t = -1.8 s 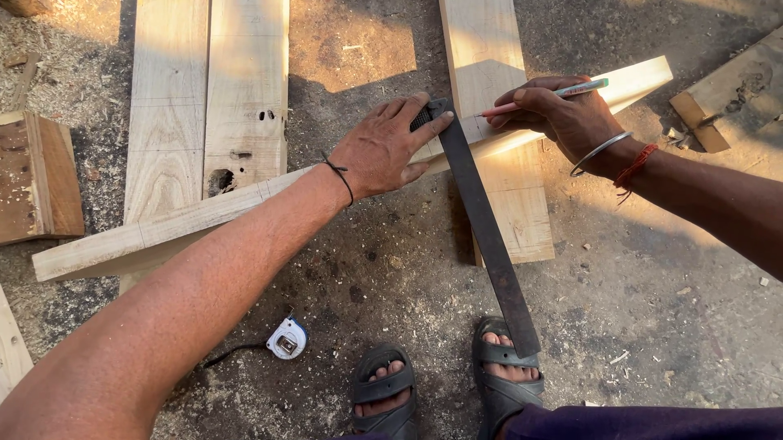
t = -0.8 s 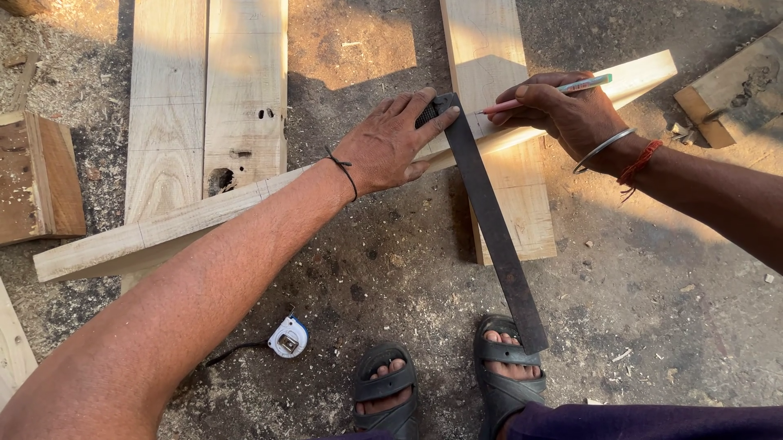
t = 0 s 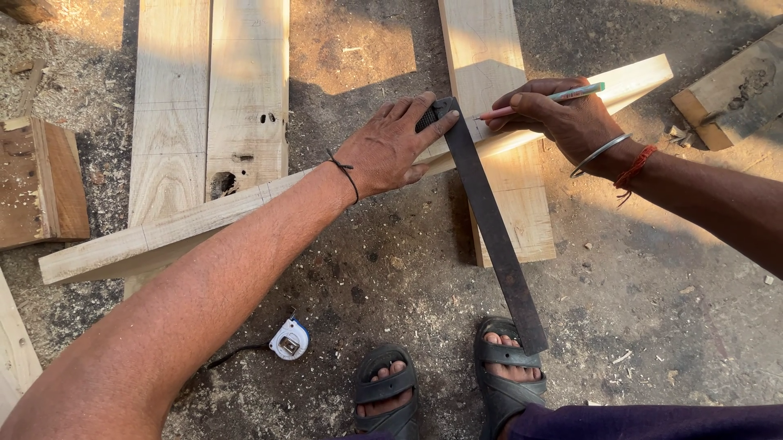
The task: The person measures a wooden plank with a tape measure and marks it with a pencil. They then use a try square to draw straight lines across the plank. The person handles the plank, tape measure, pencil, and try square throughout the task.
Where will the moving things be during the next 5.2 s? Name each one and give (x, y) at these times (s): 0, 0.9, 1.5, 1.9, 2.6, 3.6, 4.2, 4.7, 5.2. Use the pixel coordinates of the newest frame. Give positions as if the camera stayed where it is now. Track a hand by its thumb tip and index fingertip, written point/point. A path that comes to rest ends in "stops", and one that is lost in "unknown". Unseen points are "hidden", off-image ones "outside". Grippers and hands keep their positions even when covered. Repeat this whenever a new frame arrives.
dark metal try square: (491, 225) (492, 225) (491, 226) (490, 225) (472, 229) (456, 234) stops
red and green pencil: (543, 101) (544, 101) (534, 106) (516, 122) (533, 114) (536, 112) (512, 122) (478, 135) (514, 136)
left hand: (428, 168)/(454, 116) (428, 169)/(455, 117) (429, 167)/(455, 117) (427, 168)/(454, 117) (418, 170)/(435, 123) (401, 173)/(420, 126) (404, 174)/(420, 127) stops
right hand: (519, 100)/(504, 110) (521, 98)/(504, 107) (505, 108)/(497, 110) (491, 125)/(486, 120) (504, 116)/(494, 104) (506, 112)/(496, 101) (483, 118)/(472, 112) (453, 138)/(446, 130) (487, 139)/(478, 137)

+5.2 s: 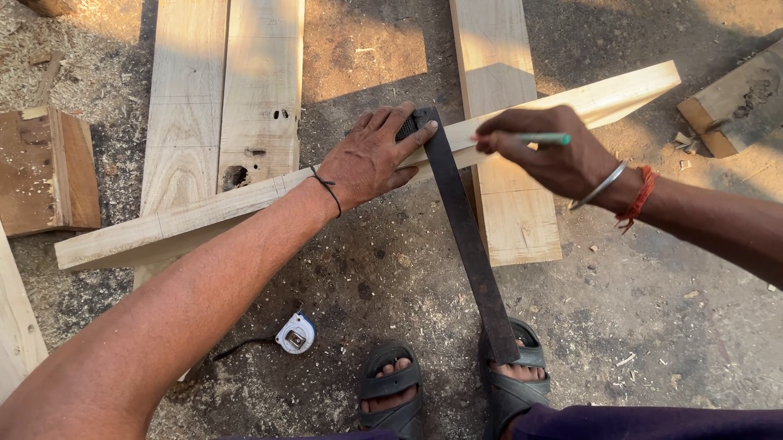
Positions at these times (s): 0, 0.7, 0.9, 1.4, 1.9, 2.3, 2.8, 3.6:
pale wooden plank with pencil-marked edge: (371, 172) (369, 174) (368, 174) (369, 173) (321, 189) (300, 195) (315, 193) (360, 178)
dark metal try square: (465, 233) (467, 234) (467, 234) (468, 234) (410, 254) (403, 254) (483, 238) (322, 77)
red and green pencil: (524, 138) (495, 127) (490, 131) (539, 107) (508, 136) (575, 108) (678, 158) (614, 152)
left hand: (416, 172)/(432, 126) (418, 170)/(434, 127) (417, 169)/(434, 126) (418, 170)/(435, 127) (366, 187)/(384, 147) (365, 180)/(376, 146) (450, 173)/(456, 126) (192, 91)/(174, 65)
right hand: (497, 140)/(488, 138) (471, 127)/(467, 126) (468, 132)/(462, 128) (515, 134)/(515, 94) (493, 137)/(484, 119) (547, 138)/(542, 81) (637, 150)/(633, 130) (558, 141)/(558, 133)

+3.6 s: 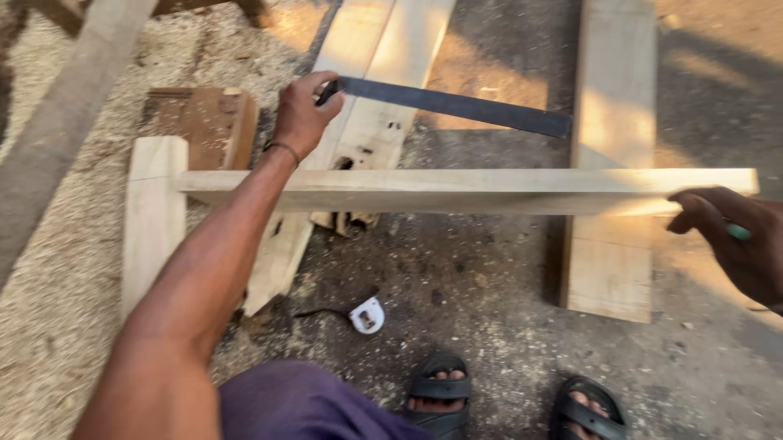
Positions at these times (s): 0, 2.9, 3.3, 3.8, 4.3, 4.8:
pale wooden plank with pencil-marked edge: (465, 191) (465, 191) (444, 191) (450, 202) (462, 227) (455, 99)
dark metal try square: (447, 104) hidden (577, 323) (591, 326) (594, 332) (593, 333)
red and green pencil: (732, 227) hidden (615, 337) (632, 343) stops
right hand: (668, 202)/(668, 197) (610, 340)/(613, 335) (628, 336)/(627, 330) (645, 349)/(641, 341) (653, 358)/(650, 350) (620, 335)/(626, 331)

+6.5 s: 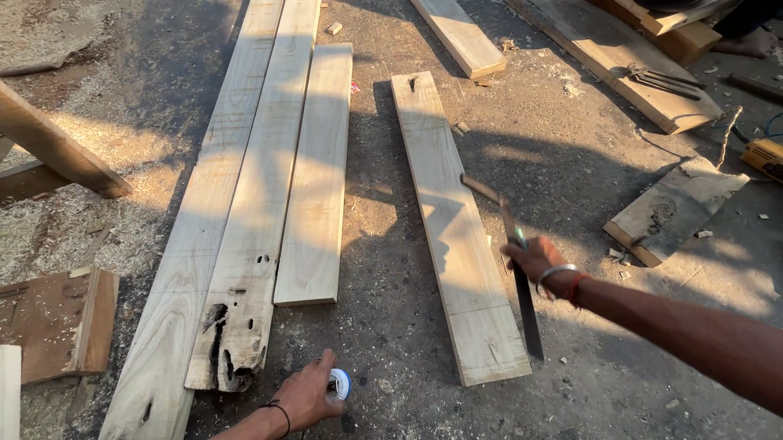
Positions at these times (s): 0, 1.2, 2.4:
dark metal try square: (517, 251) (503, 130) (503, 130)
red and green pencil: (521, 238) (515, 241) (488, 320)
white and blue tape measure: (335, 385) (503, 264) (488, 122)
left hand: (339, 408)/(328, 367) (379, 355)/(364, 339) (349, 399)/(335, 388)
right hand: (497, 241)/(504, 259) (505, 244)/(506, 261) (490, 348)/(502, 332)

